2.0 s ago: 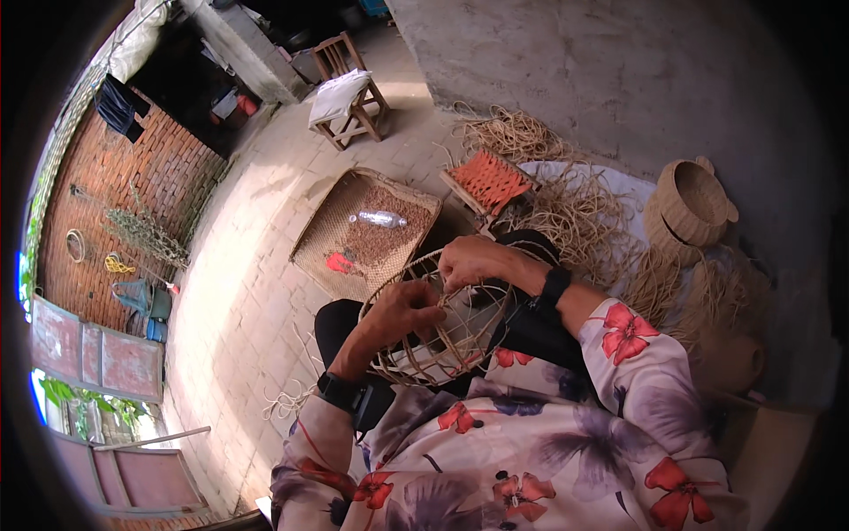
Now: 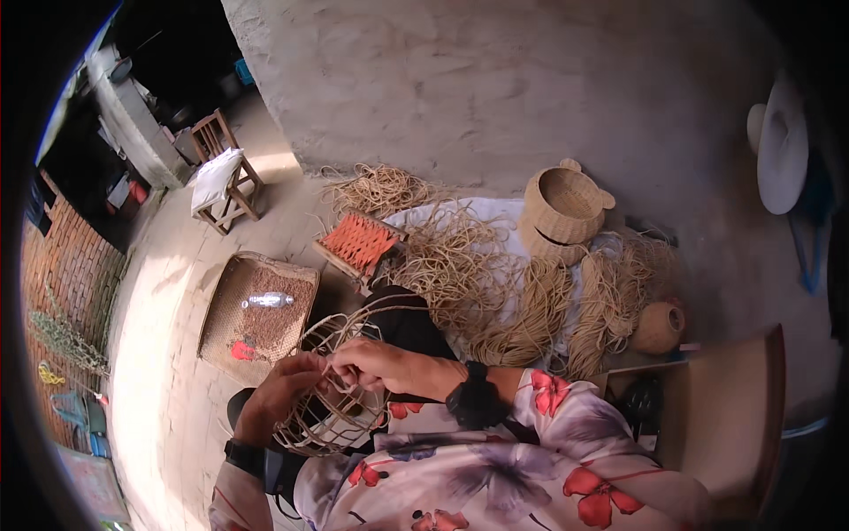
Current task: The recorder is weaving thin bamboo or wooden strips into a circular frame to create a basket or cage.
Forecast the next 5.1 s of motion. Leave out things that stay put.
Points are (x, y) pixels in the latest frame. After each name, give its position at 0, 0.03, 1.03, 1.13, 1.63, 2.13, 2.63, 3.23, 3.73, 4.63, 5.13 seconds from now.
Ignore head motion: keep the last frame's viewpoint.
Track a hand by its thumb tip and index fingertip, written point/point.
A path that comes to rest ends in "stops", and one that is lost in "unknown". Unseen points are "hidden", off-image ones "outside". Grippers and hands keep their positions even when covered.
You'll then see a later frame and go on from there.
open woven basket frame: (332, 396) (333, 395) (319, 386) (317, 392) (310, 399) (315, 394) stops
long tan weaving strand: (371, 312) (373, 312) (431, 306) (376, 333) (387, 304) (365, 329) (392, 293) (355, 326) (340, 347) (452, 343) (357, 362)
left hand: (322, 380)/(327, 373) (322, 381)/(327, 372) (312, 366)/(309, 363) (313, 369)/(311, 370) (302, 375)/(303, 373) (308, 367)/(308, 369) (302, 374)/(305, 379) (313, 371)/(321, 382) (313, 380)/(318, 380) (322, 352)/(326, 360) (315, 364)/(314, 370)
right hand: (332, 370)/(346, 382) (334, 360)/(348, 376) (555, 253)/(559, 238) (489, 272)/(486, 250) (497, 199)/(494, 204) (421, 300)/(417, 289) (511, 200)/(509, 213) (390, 333)/(388, 323) (338, 393)/(339, 382) (623, 262)/(628, 255) (382, 408)/(381, 391)

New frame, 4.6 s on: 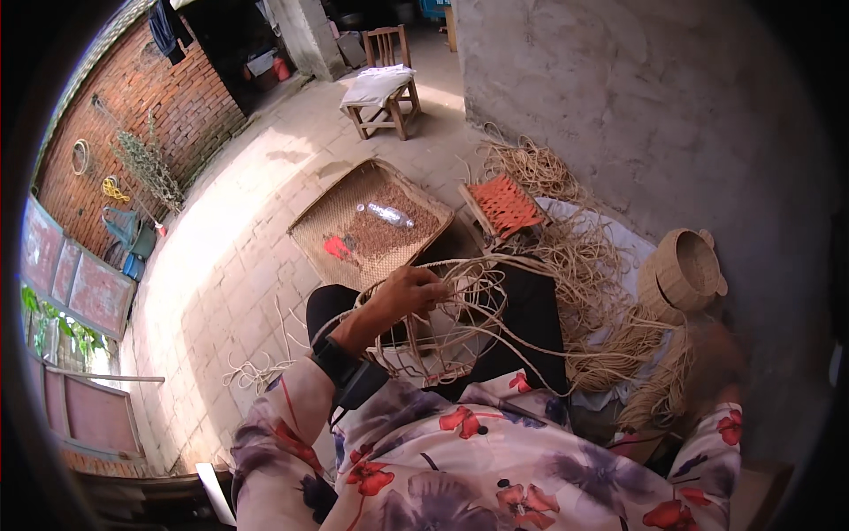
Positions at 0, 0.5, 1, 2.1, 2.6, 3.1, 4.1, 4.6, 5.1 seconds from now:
open woven basket frame: (427, 321) (421, 325) (423, 325) (431, 319) (424, 319) (424, 320) (423, 320) (324, 229) (281, 257)
long tan weaving strand: (524, 339) (478, 313) (510, 334) (484, 286) (473, 288) (468, 281) (455, 286) (462, 229) (457, 283)
left hand: (445, 289)/(441, 299) (431, 298)/(425, 302) (431, 311)/(428, 308) (431, 308)/(439, 297) (421, 313)/(424, 301) (427, 317)/(427, 313) (432, 302)/(427, 300) (324, 190)/(317, 196) (261, 222)/(261, 227)
right hand: (698, 338)/(704, 334) (483, 365)/(483, 349) (674, 320)/(681, 323) (462, 331)/(458, 310) (451, 330)/(455, 322) (451, 319)/(455, 313) (457, 289)/(465, 286) (627, 277)/(630, 279) (635, 301)/(637, 297)

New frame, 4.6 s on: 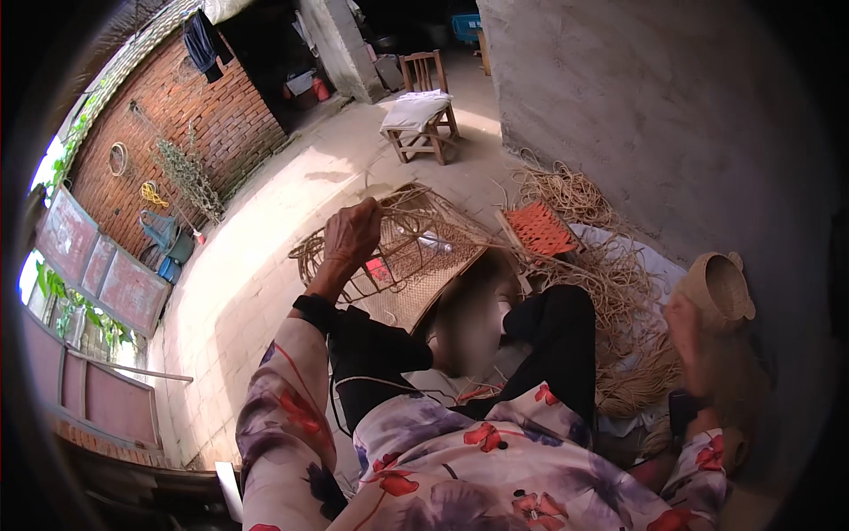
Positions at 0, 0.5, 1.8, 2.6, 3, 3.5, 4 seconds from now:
open woven basket frame: (378, 246) (337, 268) (382, 276) (380, 283) (364, 296) (365, 295) (342, 293)
long tan weaving strand: (511, 252) (505, 304) (450, 286) (481, 305) (472, 313) (466, 311) (491, 296)
left hand: (379, 210)/(373, 215) (319, 235)/(319, 239) (375, 245)/(374, 245) (355, 249)/(356, 255) (350, 263)/(354, 268) (333, 271)/(338, 276) (299, 281)/(304, 284)
right hand: (667, 306)/(670, 308) (676, 331)/(679, 327) (419, 291)/(431, 294) (411, 317)/(398, 305) (408, 336)/(401, 328) (407, 343)/(409, 331) (576, 303)/(582, 302)

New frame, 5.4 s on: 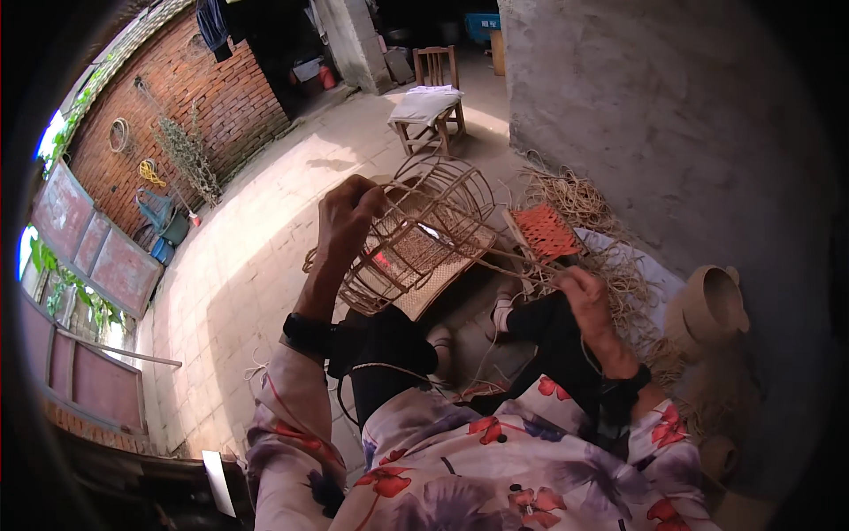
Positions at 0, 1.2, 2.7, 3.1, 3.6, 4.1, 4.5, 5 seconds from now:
open woven basket frame: (414, 232) (487, 345) stops
long tan weaving strand: (511, 263) (544, 337) (531, 318) (536, 308) (536, 310) (537, 307) (536, 304) (538, 298)
left hand: (375, 193)/(376, 199) (490, 314)/(488, 313) (498, 313)/(495, 313) (493, 304)/(486, 313) (496, 306)/(488, 318) (499, 309)/(489, 302) (493, 313)/(490, 311) (501, 317)/(500, 306)
right hand: (566, 278)/(559, 282) (506, 406)/(497, 399) (493, 286)/(511, 280) (528, 340)/(528, 334) (509, 388)/(494, 374) (514, 387)/(496, 373) (516, 393)/(496, 372) (520, 336)/(520, 323)

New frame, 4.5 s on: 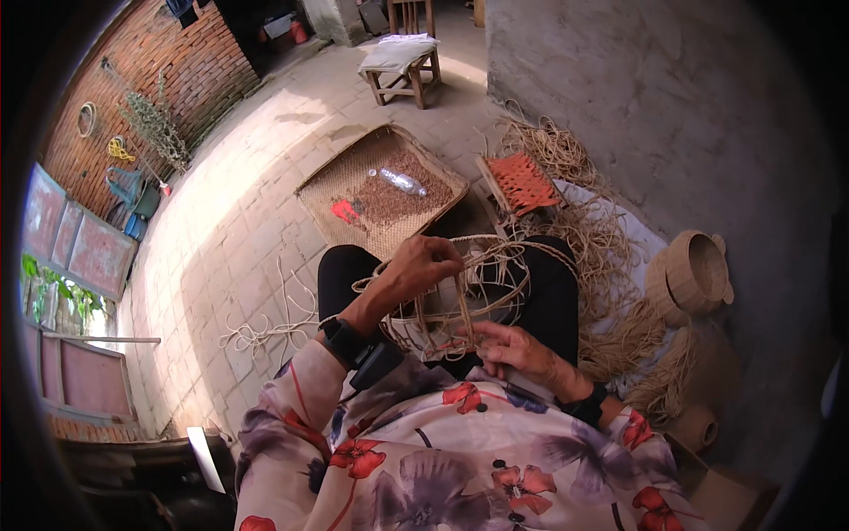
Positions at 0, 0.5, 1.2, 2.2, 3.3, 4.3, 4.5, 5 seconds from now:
long tan weaving strand: (504, 258) (507, 251) (509, 248) (484, 273) (493, 285) (502, 321) (501, 325) (514, 268)
left hand: (456, 268)/(454, 265) (465, 272)/(465, 260) (473, 274)/(467, 262) (474, 267)/(465, 276) (456, 271)/(449, 275) (452, 271)/(454, 266) (455, 275)/(456, 272) (462, 277)/(464, 282)
right hand: (484, 357)/(461, 333) (486, 293)/(486, 279) (475, 287)/(477, 276) (480, 251)/(488, 243) (488, 339)/(505, 317) (585, 307)/(588, 304) (529, 362)/(541, 360) (535, 260)/(532, 257)

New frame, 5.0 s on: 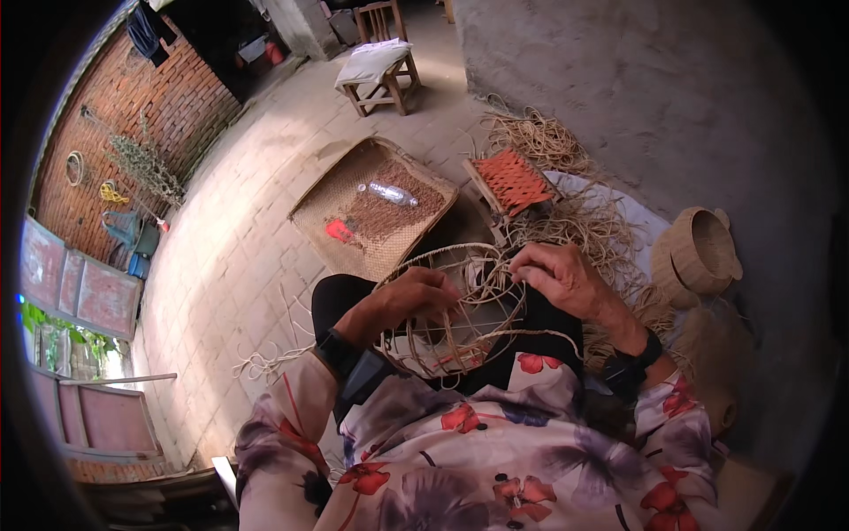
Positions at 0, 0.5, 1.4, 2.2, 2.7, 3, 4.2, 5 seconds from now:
long tan weaving strand: (504, 285) (498, 260) (500, 260) (501, 262) (505, 272) (500, 279) (598, 291) (497, 315)
right hand: (525, 275)/(522, 271) (492, 311)/(479, 291) (494, 299)/(493, 287) (480, 312)/(484, 306) (462, 325)/(462, 316) (477, 326)/(480, 313) (786, 281)/(784, 281) (489, 293)/(491, 290)

